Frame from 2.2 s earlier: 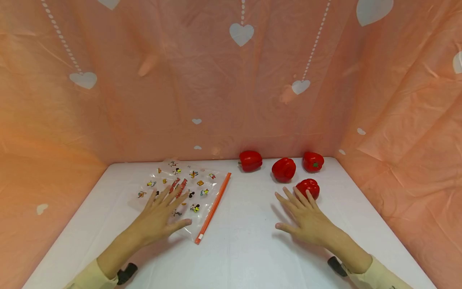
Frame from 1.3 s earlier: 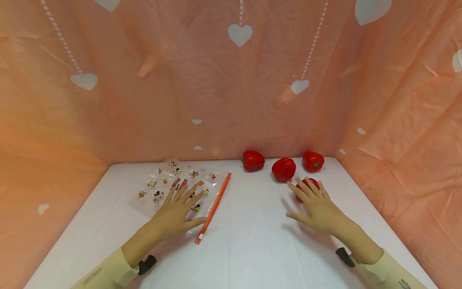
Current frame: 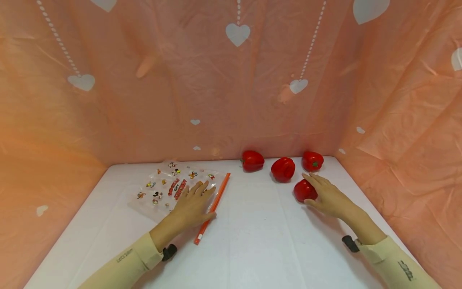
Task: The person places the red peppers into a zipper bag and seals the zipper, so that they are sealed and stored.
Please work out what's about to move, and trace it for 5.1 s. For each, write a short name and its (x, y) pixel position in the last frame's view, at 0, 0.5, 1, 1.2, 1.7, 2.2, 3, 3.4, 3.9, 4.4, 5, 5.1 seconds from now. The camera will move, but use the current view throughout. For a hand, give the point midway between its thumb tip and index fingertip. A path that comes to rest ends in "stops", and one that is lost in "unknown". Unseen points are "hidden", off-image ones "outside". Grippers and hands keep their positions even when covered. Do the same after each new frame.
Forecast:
red bell pepper: (305, 191) (306, 191) (303, 193) (299, 194) (281, 195) (267, 195) (242, 195) (234, 192) (223, 191) (221, 193) stops
left hand: (212, 202) (209, 200) (204, 204) (201, 205) (200, 203) (201, 201) (202, 200) (202, 200) (203, 198) (202, 195) (201, 188) (201, 187)
right hand: (301, 190) (302, 191) (300, 194) (296, 195) (282, 195) (270, 195) (246, 195) (238, 192) (228, 191) (225, 194) stops

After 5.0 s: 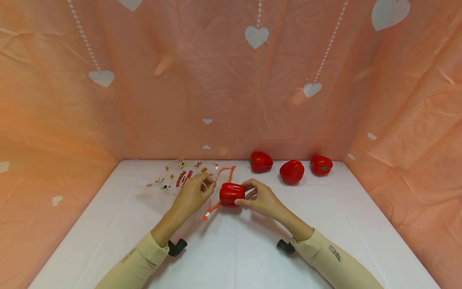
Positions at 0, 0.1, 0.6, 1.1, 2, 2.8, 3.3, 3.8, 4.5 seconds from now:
red bell pepper: (232, 194) (232, 194) (229, 193) (223, 192) (220, 189) (214, 193) stops
right hand: (236, 194) (236, 194) (232, 193) (228, 192) (223, 190) (236, 187) (245, 183) (260, 179) (281, 167)

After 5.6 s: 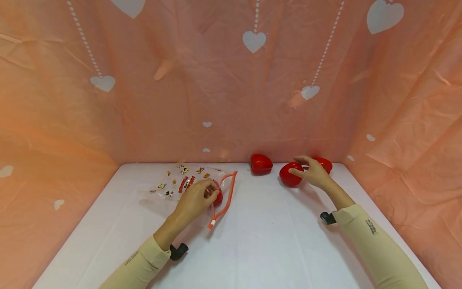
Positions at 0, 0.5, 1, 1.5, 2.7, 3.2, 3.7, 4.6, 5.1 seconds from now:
red bell pepper: (292, 174) (292, 174) (293, 174) (295, 176) (276, 186) (264, 189) (251, 192) (235, 197) (229, 195)
right hand: (289, 164) (290, 167) (294, 170) (298, 173) (281, 184) (270, 187) (257, 190) (241, 196) (236, 195)

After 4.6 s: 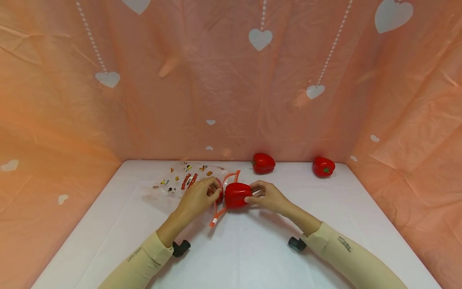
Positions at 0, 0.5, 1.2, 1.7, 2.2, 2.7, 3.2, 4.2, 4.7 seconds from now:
red bell pepper: (238, 195) (232, 193) (225, 193) (223, 190) (219, 190) (217, 190) (220, 195) stops
right hand: (244, 194) (238, 194) (231, 193) (227, 191) (222, 190) (220, 193) (225, 191) (252, 178) (262, 169)

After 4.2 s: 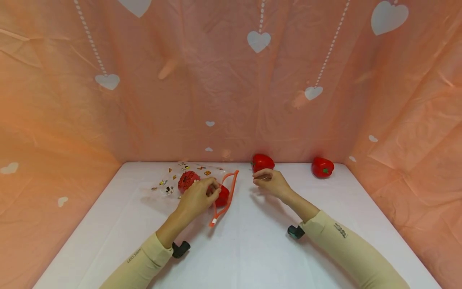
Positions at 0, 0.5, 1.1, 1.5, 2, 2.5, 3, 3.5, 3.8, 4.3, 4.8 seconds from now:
red bell pepper: (263, 164) (263, 164) (263, 164) (263, 164) (263, 164) (261, 166) (260, 167) (260, 175) (259, 181) (254, 192) (247, 201)
right hand: (251, 179) (261, 169) (264, 163) (262, 163) (265, 164) (264, 167) (263, 169) (264, 177) (264, 183) (258, 194) (252, 202)

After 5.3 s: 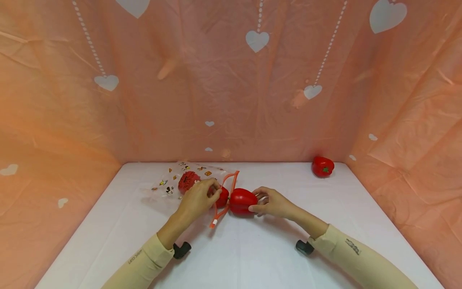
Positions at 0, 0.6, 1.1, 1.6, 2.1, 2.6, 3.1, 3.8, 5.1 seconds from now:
red bell pepper: (243, 201) (236, 199) (231, 196) (227, 193) (226, 191) (227, 198) (230, 187) (225, 182) (217, 176)
right hand: (248, 203) (240, 200) (235, 199) (229, 195) (228, 194) (229, 200) (234, 191) (230, 185) (224, 183)

